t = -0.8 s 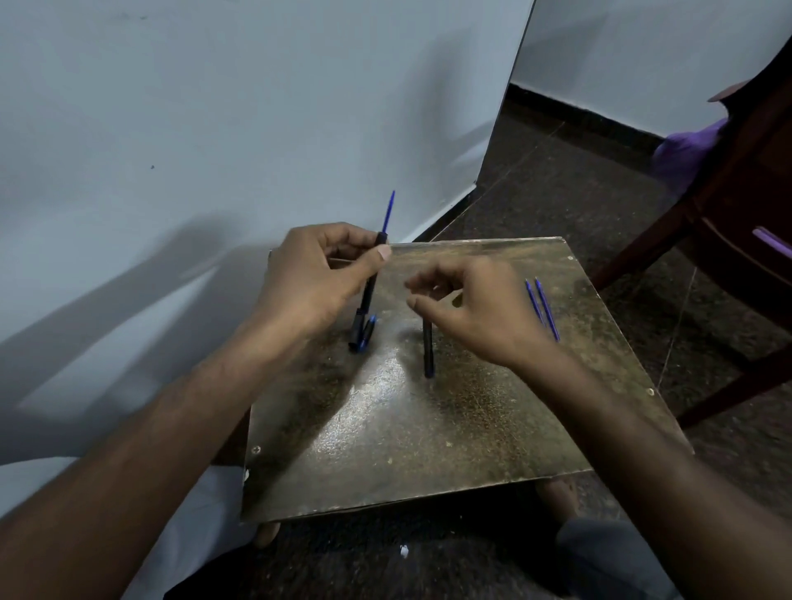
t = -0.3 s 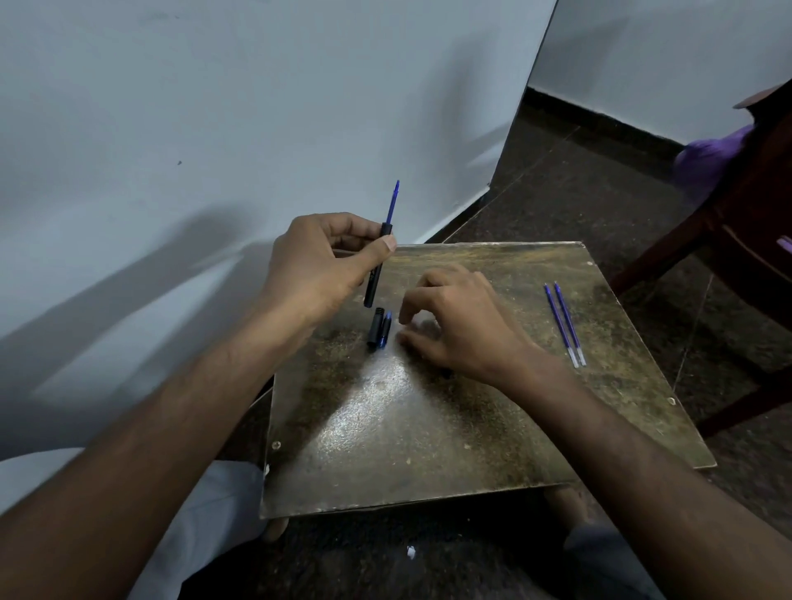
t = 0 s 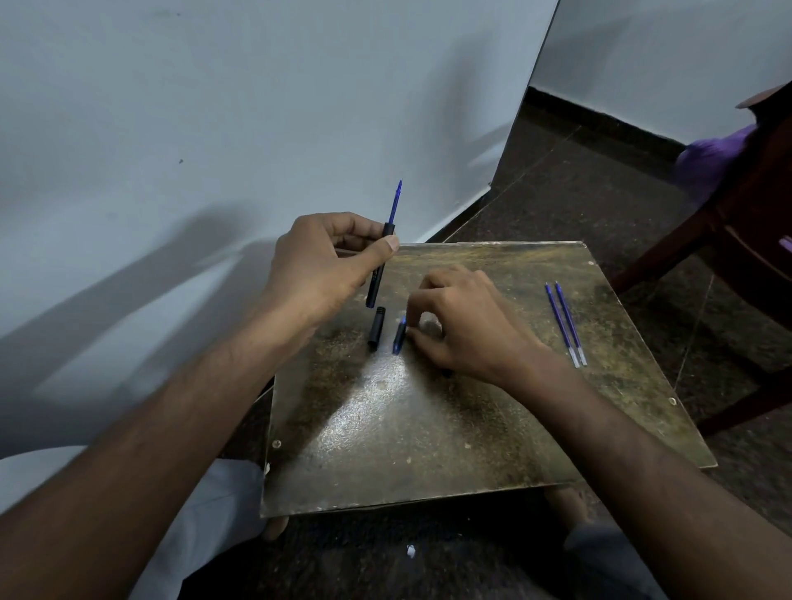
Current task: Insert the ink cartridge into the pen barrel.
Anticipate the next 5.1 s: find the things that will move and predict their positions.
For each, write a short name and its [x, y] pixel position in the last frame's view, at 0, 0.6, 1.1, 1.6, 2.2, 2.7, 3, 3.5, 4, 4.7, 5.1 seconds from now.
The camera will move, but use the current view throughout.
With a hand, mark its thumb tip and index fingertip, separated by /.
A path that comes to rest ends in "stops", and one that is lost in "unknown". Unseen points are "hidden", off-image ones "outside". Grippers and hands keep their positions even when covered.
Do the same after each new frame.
black pen barrel with blue ink cartridge: [379, 267] [388, 282] [403, 296] [406, 293] [414, 289] [412, 292] [412, 292] [416, 305] [413, 306] [377, 291] [363, 281]
pen grip section with blue tip: [400, 335] [458, 254] [486, 218] [466, 237] [452, 252] [441, 259] [442, 257] [447, 265] [441, 259] [398, 247] [385, 237]
left hand: [396, 236]/[389, 238] [408, 269]/[402, 268] [422, 290]/[418, 281] [424, 291]/[423, 280] [431, 283]/[437, 270] [430, 283]/[435, 275] [428, 285]/[432, 278] [437, 291]/[442, 291] [434, 284]/[440, 281] [390, 279]/[383, 282] [377, 266]/[369, 263]
right hand: [407, 323]/[406, 315] [456, 262]/[456, 252] [487, 221]/[484, 214] [466, 242]/[462, 238] [448, 248]/[446, 249] [451, 241]/[442, 246] [456, 240]/[443, 237] [450, 240]/[456, 260] [459, 239]/[439, 240] [424, 248]/[416, 268] [366, 318]/[396, 318]

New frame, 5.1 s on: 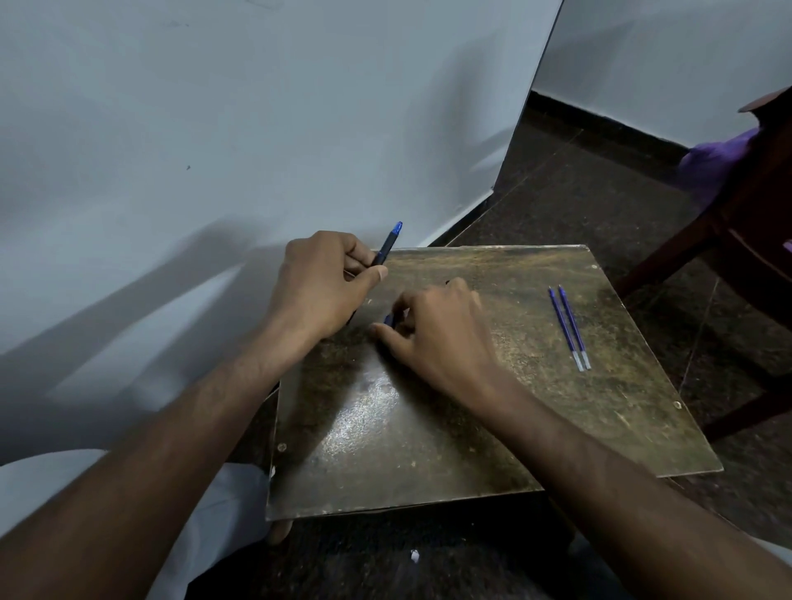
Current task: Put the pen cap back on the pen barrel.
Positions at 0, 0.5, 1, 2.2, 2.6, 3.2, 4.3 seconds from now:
black pen barrel with blue ink cartridge: [368, 285] [383, 279] [402, 295] [497, 323] [475, 347] [467, 348] [467, 348]
pen grip section with blue tip: [390, 241] [406, 251] [431, 273] hidden hidden hidden hidden
black pen cap with blue clip: [391, 320] [441, 252] [464, 250] [495, 264] [466, 300] [457, 299] [457, 299]
pair of blue ink refills: [569, 328] [569, 328] [569, 328] [569, 328] [569, 328] [572, 330] [506, 354]
left hand: [382, 270]/[374, 267] [395, 279]/[392, 275] [413, 303]/[411, 294] [466, 337]/[451, 316] [459, 339]/[442, 336] [459, 328]/[445, 303] [462, 334]/[450, 303]
right hand: [370, 322]/[401, 322] [448, 241]/[459, 240] [472, 240]/[481, 238] [487, 283]/[485, 282] [463, 310]/[476, 316] [554, 320]/[580, 329] [464, 315]/[478, 319]

